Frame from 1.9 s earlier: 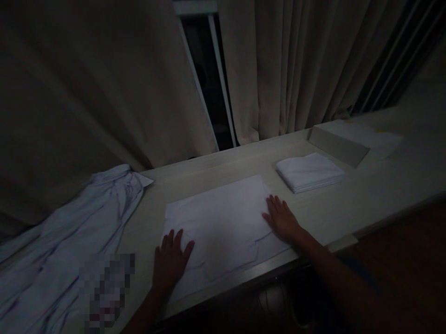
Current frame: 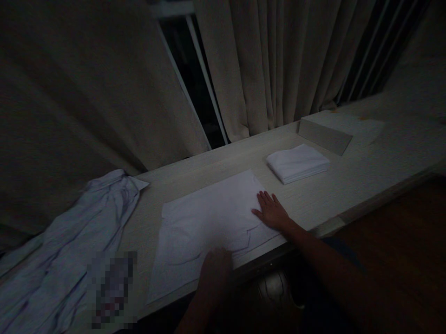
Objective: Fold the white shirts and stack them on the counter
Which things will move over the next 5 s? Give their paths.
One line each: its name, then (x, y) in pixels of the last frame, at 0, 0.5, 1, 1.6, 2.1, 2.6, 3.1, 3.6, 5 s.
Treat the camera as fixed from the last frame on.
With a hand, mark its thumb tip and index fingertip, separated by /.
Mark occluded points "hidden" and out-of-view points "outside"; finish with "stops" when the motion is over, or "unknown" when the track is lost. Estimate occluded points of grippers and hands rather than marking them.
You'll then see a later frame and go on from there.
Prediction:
white shirt: (213, 227) (212, 229) (213, 228) (212, 228) (215, 229) (218, 230) (217, 232) (214, 235) (220, 254)
left hand: (224, 262)/(230, 257) (226, 266)/(230, 259) (239, 272)/(237, 247) unknown
right hand: (254, 211)/(257, 195) (254, 211)/(258, 195) (254, 212)/(258, 195) (242, 237)/(239, 218) (266, 225)/(266, 204) (281, 241)/(273, 218) (281, 219)/(279, 203) (278, 236)/(270, 213) (301, 235)/(284, 234)

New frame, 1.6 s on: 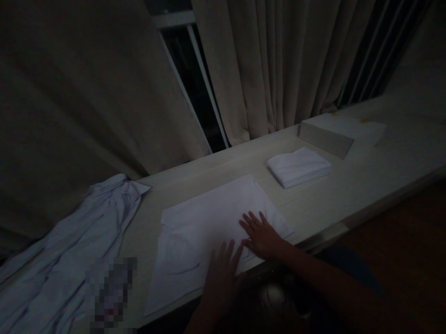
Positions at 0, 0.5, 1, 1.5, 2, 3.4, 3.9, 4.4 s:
white shirt: (213, 234) (215, 235) (218, 236) (218, 238) (215, 242) (221, 261) (218, 257) (215, 231)
right hand: (243, 244)/(240, 223) (267, 232)/(267, 210) (284, 248)/(275, 224) (283, 226)/(281, 208) (280, 243)/(271, 219) (304, 242)/(286, 241) (296, 243)/(286, 240) (264, 199)/(263, 205)

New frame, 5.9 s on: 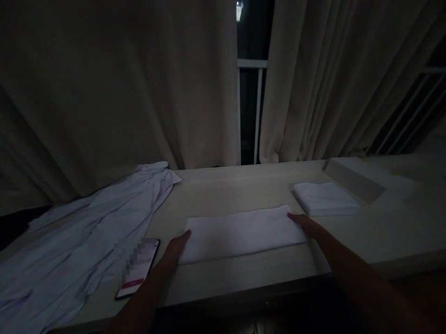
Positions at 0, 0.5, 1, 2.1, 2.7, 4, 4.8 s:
right hand: (287, 214)/(290, 222) (292, 216)/(294, 219) (305, 229)/(305, 228) (305, 226)/(306, 224) (244, 261)/(244, 237) (286, 234)/(290, 221) (286, 235)/(290, 221)

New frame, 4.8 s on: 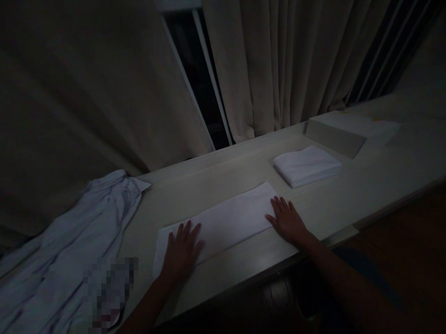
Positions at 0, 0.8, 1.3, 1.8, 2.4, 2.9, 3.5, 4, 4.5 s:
white shirt: (222, 225) (220, 227) (221, 226) (222, 227) (234, 223) (228, 225) (220, 228) stops
left hand: (200, 241)/(197, 224) (180, 250)/(177, 236) (180, 250)/(175, 235) (181, 249)/(175, 235) (206, 241)/(199, 224) (182, 239)/(178, 227) (181, 241)/(175, 227) (181, 241)/(176, 227) (178, 245)/(169, 233)
right hand: (268, 218)/(272, 201) (241, 229)/(243, 209) (213, 241)/(214, 220) (261, 197)/(262, 185) (265, 203)/(261, 195) (264, 200)/(261, 190) (222, 214)/(226, 197) (221, 232)/(224, 213) (249, 213)/(253, 198)

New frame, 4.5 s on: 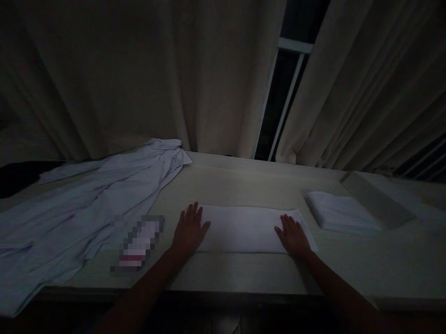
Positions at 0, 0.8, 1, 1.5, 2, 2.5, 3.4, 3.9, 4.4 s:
white shirt: (247, 229) (241, 233) (239, 233) (242, 234) (242, 233) (244, 233) (247, 230) stops
left hand: (210, 225)/(204, 211) (219, 251)/(218, 238) (215, 251)/(212, 232) (216, 256)/(201, 236) (200, 249)/(199, 242) (184, 249)/(194, 241) (180, 252)/(193, 240) (179, 252)/(192, 238) (241, 268)/(241, 245)
right hand: (277, 229)/(282, 217) (172, 258)/(178, 241) (174, 249)/(183, 233) (184, 226)/(191, 213) (187, 219)/(193, 208) (195, 249)/(200, 232) (264, 247)/(263, 230) (277, 248)/(278, 232) (277, 247)/(278, 232)

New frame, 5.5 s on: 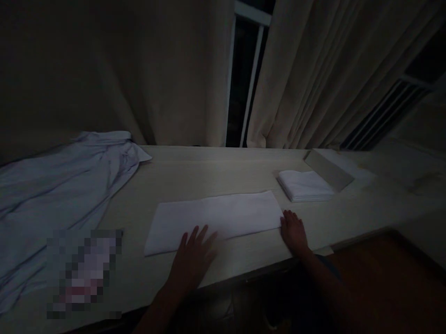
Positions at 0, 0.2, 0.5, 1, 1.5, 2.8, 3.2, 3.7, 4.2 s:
white shirt: (220, 220) (219, 220) (225, 220) (235, 218) (236, 215) (231, 216) (228, 216) stops
left hand: (212, 251)/(217, 234) (215, 251)/(218, 233) (268, 249)/(266, 231) (289, 236)/(292, 219) (293, 234)/(296, 216) (250, 211)/(246, 201) (244, 209)/(242, 199) (197, 207)/(197, 198) (185, 207)/(181, 196)
right hand: (284, 220)/(284, 212) (288, 219)/(287, 211) (296, 217)/(293, 210) (285, 217)/(282, 208) (269, 206)/(272, 198) (263, 197)/(265, 188) (253, 206)/(253, 196) (261, 200)/(261, 192) (262, 200)/(262, 192)

